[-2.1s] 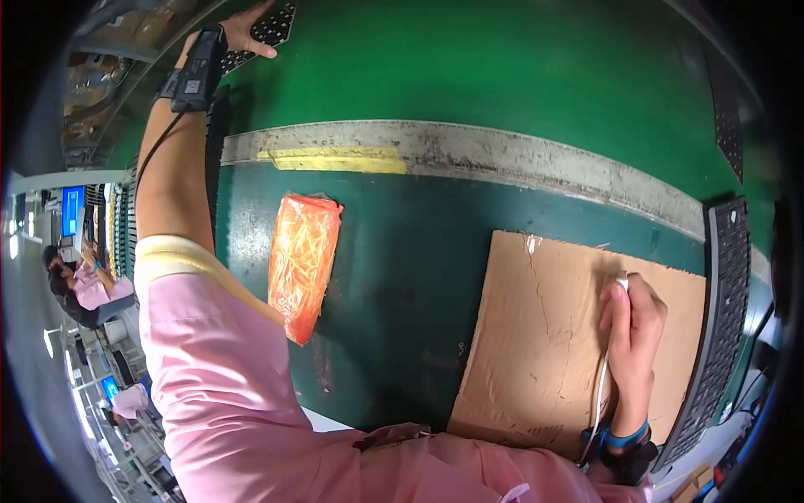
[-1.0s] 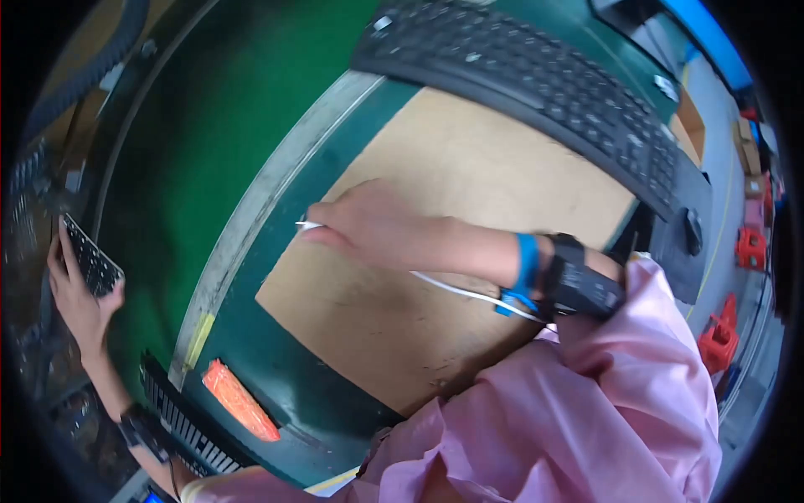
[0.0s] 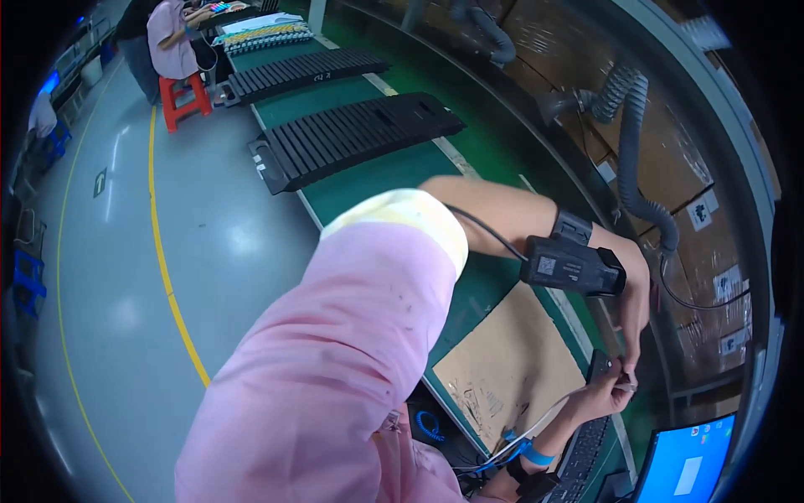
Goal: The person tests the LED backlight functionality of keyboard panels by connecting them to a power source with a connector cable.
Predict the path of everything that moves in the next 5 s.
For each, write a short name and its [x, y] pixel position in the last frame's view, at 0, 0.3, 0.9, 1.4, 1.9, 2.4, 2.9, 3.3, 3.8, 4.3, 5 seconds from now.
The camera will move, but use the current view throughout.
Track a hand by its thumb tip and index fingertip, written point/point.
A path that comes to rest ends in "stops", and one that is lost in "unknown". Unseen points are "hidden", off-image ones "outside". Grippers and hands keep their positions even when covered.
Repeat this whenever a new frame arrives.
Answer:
black LED keyboard panel: [612, 321] [549, 247] [519, 247] [529, 277] [523, 281] [521, 286] [521, 283] [518, 283] [536, 302] [562, 309] [584, 337]
white connector cable: [546, 417] [551, 417] [516, 399] [502, 408] [501, 410] [500, 410] [520, 402] [530, 404] [551, 439] stops
left hand: [601, 367]/[638, 329] [567, 348]/[631, 324] [515, 279]/[575, 245] [512, 290]/[572, 261] [508, 296]/[566, 265] [505, 299]/[566, 271] [507, 283]/[567, 268] [505, 292]/[560, 271] [514, 309]/[578, 294] [562, 293]/[623, 258] [525, 293]/[548, 249]
right hand: [620, 367]/[623, 366] [615, 347]/[613, 345] [559, 345]/[537, 347] [543, 343]/[527, 355] [545, 345]/[528, 359] [541, 345]/[525, 359] [531, 333]/[515, 347] [537, 332]/[520, 346] [579, 331]/[550, 315] [604, 350]/[589, 323] [626, 400]/[616, 381]

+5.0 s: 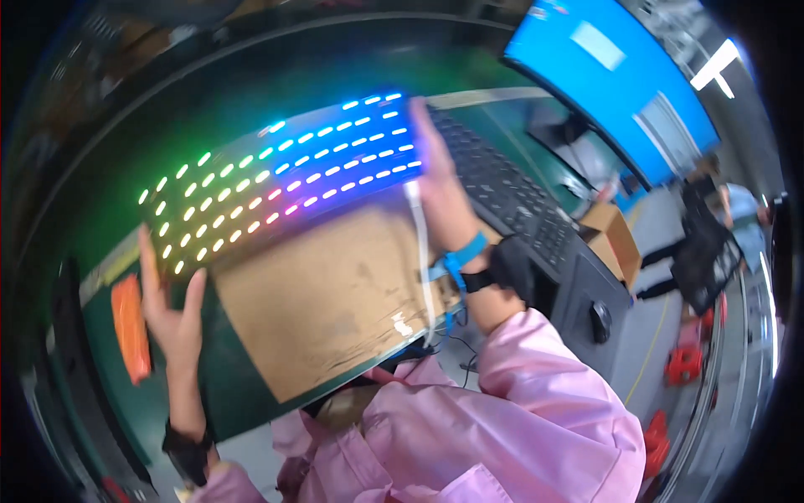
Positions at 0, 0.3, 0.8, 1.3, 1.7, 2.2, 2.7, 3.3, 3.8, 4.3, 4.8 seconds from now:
black LED keyboard panel: [279, 174] [266, 183] [269, 184] [268, 183] [269, 184] [410, 155] [610, 164] [614, 157] [489, 102] [253, 54] [237, 61]
white connector cable: [423, 264] [423, 264] [423, 264] [423, 264] [423, 264] [423, 264] [423, 264] [408, 267] [376, 254] [364, 277] [355, 293]
left hand: [197, 269]/[148, 226] [203, 267]/[148, 227] [204, 264]/[151, 222] [201, 267]/[149, 226] [203, 266]/[149, 226] [226, 252]/[164, 181] [235, 192]/[258, 97] [233, 182]/[258, 94] [247, 165]/[290, 97] [160, 137]/[169, 81] [198, 106]/[189, 78]
right hand: [424, 103]/[384, 113] [422, 97]/[381, 99] [423, 98]/[385, 99] [422, 98]/[384, 100] [426, 99]/[388, 98] [367, 113]/[331, 123] [340, 123]/[300, 153] [347, 124]/[330, 147] [337, 133]/[321, 156] [287, 185]/[291, 200] [266, 237]/[280, 235]

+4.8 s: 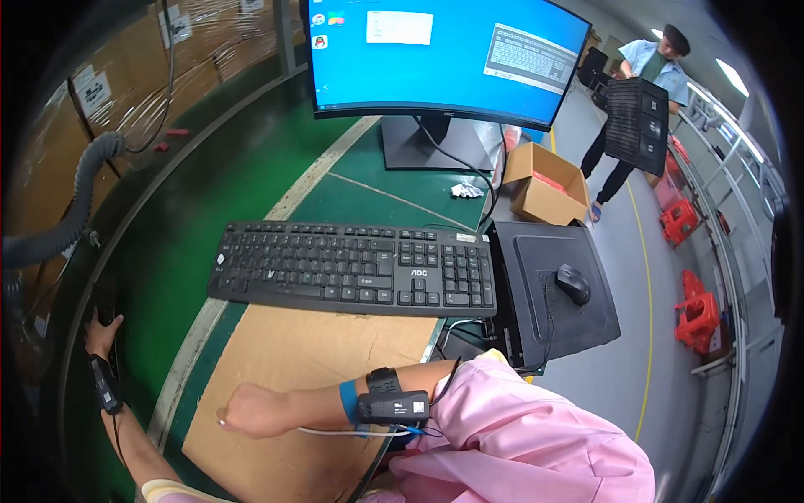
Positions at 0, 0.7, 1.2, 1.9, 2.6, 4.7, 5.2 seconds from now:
black LED keyboard panel: [104, 314] [130, 327] stops
white connector cable: [320, 431] [320, 431] [318, 426] [324, 420] [323, 414] [317, 416] [317, 416]
left hand: [115, 322]/[94, 300] [73, 330]/[58, 332] [104, 428]/[95, 436] [108, 427]/[104, 430] [111, 423]/[110, 432] [111, 421]/[110, 428] unknown
right hand: [227, 427]/[237, 417] [230, 428]/[236, 418] [224, 423]/[232, 411] [236, 418]/[243, 409] [242, 395]/[253, 393] stops

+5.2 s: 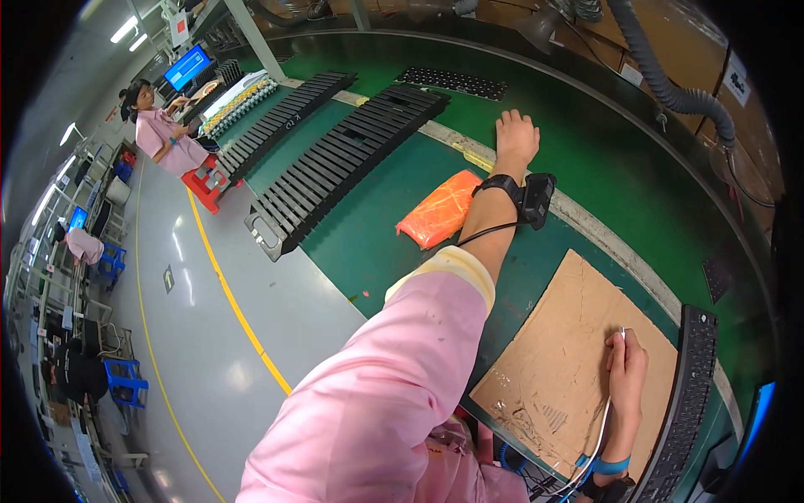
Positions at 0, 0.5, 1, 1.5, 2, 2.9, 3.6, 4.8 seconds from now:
black LED keyboard panel: [452, 83] [452, 83] [452, 83] [452, 83] [452, 83] [452, 83] [548, 143] [565, 124]
white connector cable: [604, 421] [604, 419] [602, 421] [568, 414] [568, 409] [567, 402] [603, 423] [616, 420]
right hand: [620, 334]/[613, 347] [620, 334]/[612, 348] [620, 334]/[612, 347] [594, 322]/[592, 332] unknown

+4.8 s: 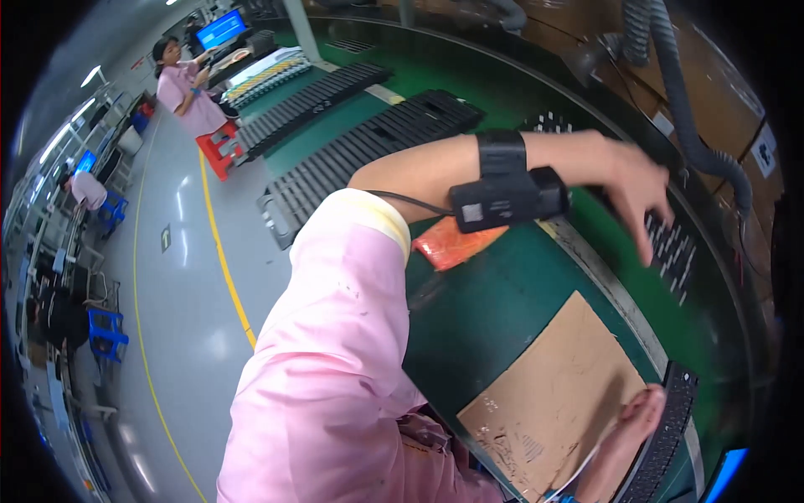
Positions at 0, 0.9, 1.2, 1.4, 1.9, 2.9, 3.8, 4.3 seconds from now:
black LED keyboard panel: [622, 201] [575, 278] [540, 296] [542, 279] [558, 290] [555, 289] [561, 313] [558, 293]
white connector cable: [588, 458] [585, 451] [579, 458] [575, 440] [558, 431] [563, 443] [572, 450] [574, 467]
left hand: [639, 262]/[662, 223] [602, 370]/[666, 319] [563, 360]/[636, 329] [558, 318]/[629, 289] [554, 306]/[632, 288] [551, 302]/[625, 285] [561, 330]/[636, 309] [554, 313]/[636, 295]
right hand: [653, 391]/[643, 388] [648, 361]/[650, 364] [635, 367]/[633, 367] [634, 362]/[611, 363] [606, 367]/[585, 374] [612, 370]/[590, 376] [620, 372]/[595, 382] [686, 385]/[657, 393]

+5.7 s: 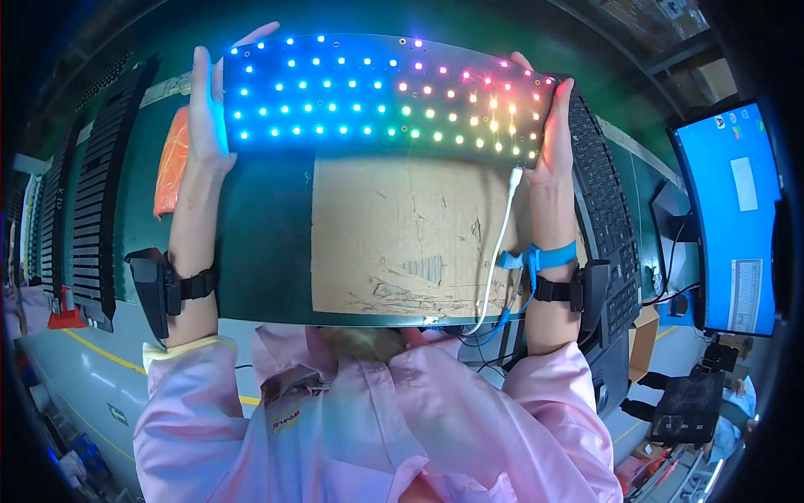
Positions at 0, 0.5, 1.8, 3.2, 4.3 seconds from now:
black LED keyboard panel: [387, 98] [388, 99] [394, 91] [337, 42] outside
white connector cable: [498, 251] [498, 251] [498, 251] [486, 224] [448, 240]
left hand: [199, 50]/[268, 30] [204, 48]/[275, 34] [328, 76]/outside [392, 75]/[424, 18] outside
right hand: [572, 80]/[505, 58] [572, 81]/[503, 59] [551, 76]/[492, 58] [464, 75]/[445, 99] [404, 120]/[412, 137]

